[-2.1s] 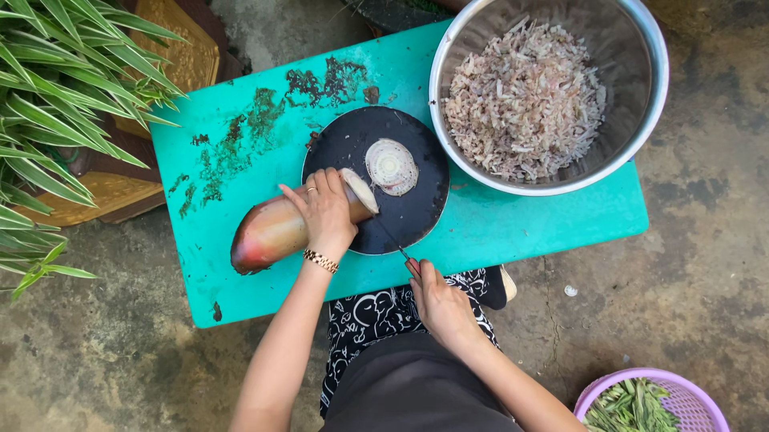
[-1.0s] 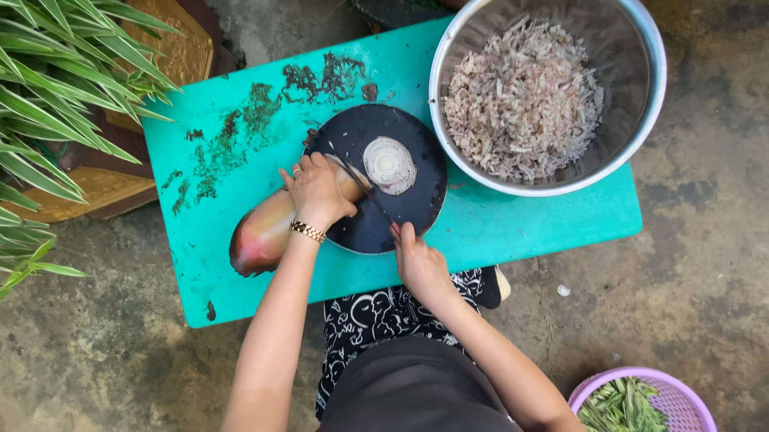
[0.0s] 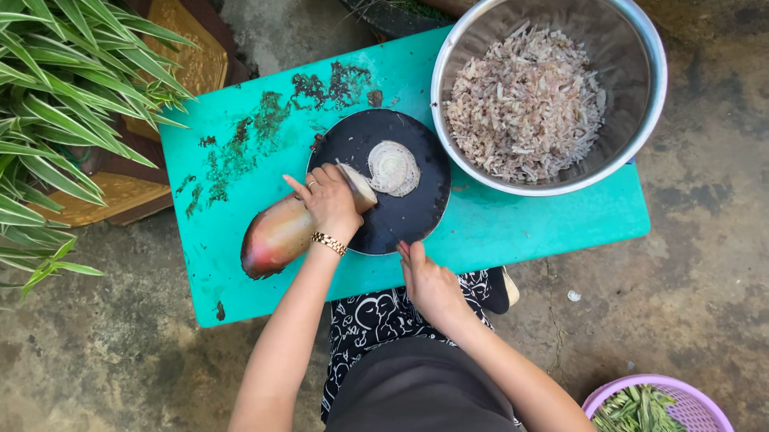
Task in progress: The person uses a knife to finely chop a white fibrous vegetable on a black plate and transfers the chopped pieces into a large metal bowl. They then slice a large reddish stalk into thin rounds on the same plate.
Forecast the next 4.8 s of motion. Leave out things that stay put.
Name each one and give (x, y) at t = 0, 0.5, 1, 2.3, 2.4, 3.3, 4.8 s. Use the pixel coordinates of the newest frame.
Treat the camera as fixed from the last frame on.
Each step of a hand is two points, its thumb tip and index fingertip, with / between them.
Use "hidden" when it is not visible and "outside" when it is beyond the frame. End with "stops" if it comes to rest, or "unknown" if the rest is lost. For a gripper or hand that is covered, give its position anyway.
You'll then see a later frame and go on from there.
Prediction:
large reddish stalk (banana blossom): (302, 221) (302, 222) (299, 218) (314, 236) stops
knife with dark blade and red handle: (386, 226) (362, 197) (397, 227) (398, 246) (389, 228) (391, 211) (386, 212)
left hand: (354, 217)/(328, 176) (355, 219)/(327, 176) (355, 220)/(332, 172) (345, 207)/(335, 192) (344, 206)/(333, 189) (348, 217)/(338, 194) (346, 202)/(334, 192)
right hand: (403, 265)/(414, 258) (390, 242)/(397, 237) (415, 266)/(423, 256) (422, 287)/(435, 284) (412, 272)/(423, 266) (405, 246)/(413, 238) (403, 242)/(415, 242)

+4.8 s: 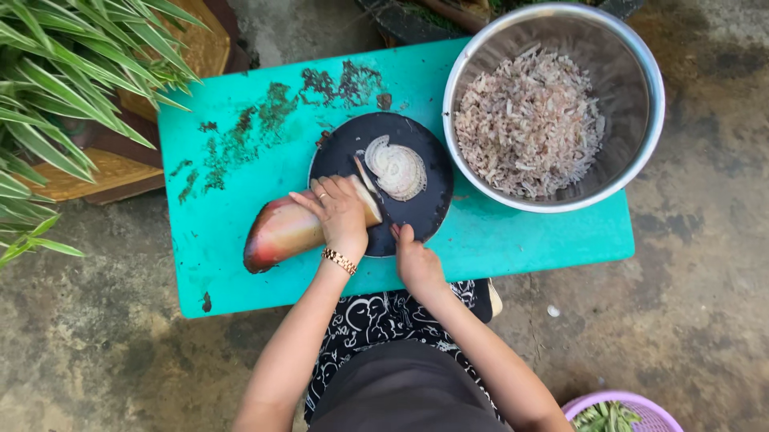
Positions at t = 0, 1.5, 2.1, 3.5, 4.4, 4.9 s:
knife with dark blade and red handle: (382, 208) (389, 224) (391, 217) (384, 206) (397, 236) (396, 233)
left hand: (345, 193)/(333, 183) (354, 223)/(337, 184) (362, 225)/(336, 177) (357, 218)/(336, 168) stops
right hand: (397, 238)/(408, 239) (407, 257)/(417, 256) (401, 256)/(415, 250) (400, 241)/(410, 237) (410, 274)/(421, 263) (412, 270)/(420, 263)

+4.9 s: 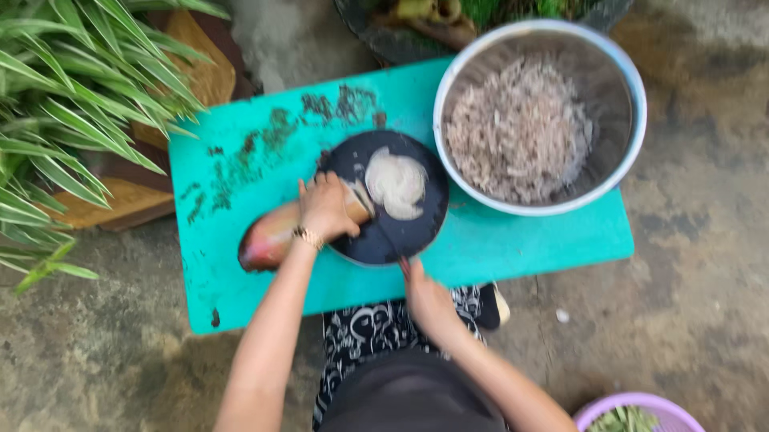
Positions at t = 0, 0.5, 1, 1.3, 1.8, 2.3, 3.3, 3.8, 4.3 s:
large reddish stalk (banana blossom): (300, 227) (299, 226) (299, 226) (300, 224) (299, 224) (310, 238) (317, 246) (316, 233) (315, 222)
knife with dark blade and red handle: (390, 240) (378, 228) (358, 202) (376, 215) (375, 213) (386, 208) (389, 217) (401, 221) (385, 239)
left hand: (352, 226)/(330, 179) (357, 222)/(323, 179) (352, 222)/(322, 181) (355, 226)/(327, 179) (353, 225)/(326, 175) (365, 241)/(334, 190) (354, 259)/(340, 213) (352, 244)/(342, 195) (343, 203)/(332, 184)
right hand: (408, 276)/(415, 269) (396, 267)/(408, 260) (374, 230)/(386, 230) (391, 245)/(402, 239) (392, 243)/(402, 236) (397, 237)/(401, 232) (405, 251)/(410, 238) (414, 258)/(427, 252) (407, 283)/(418, 274)

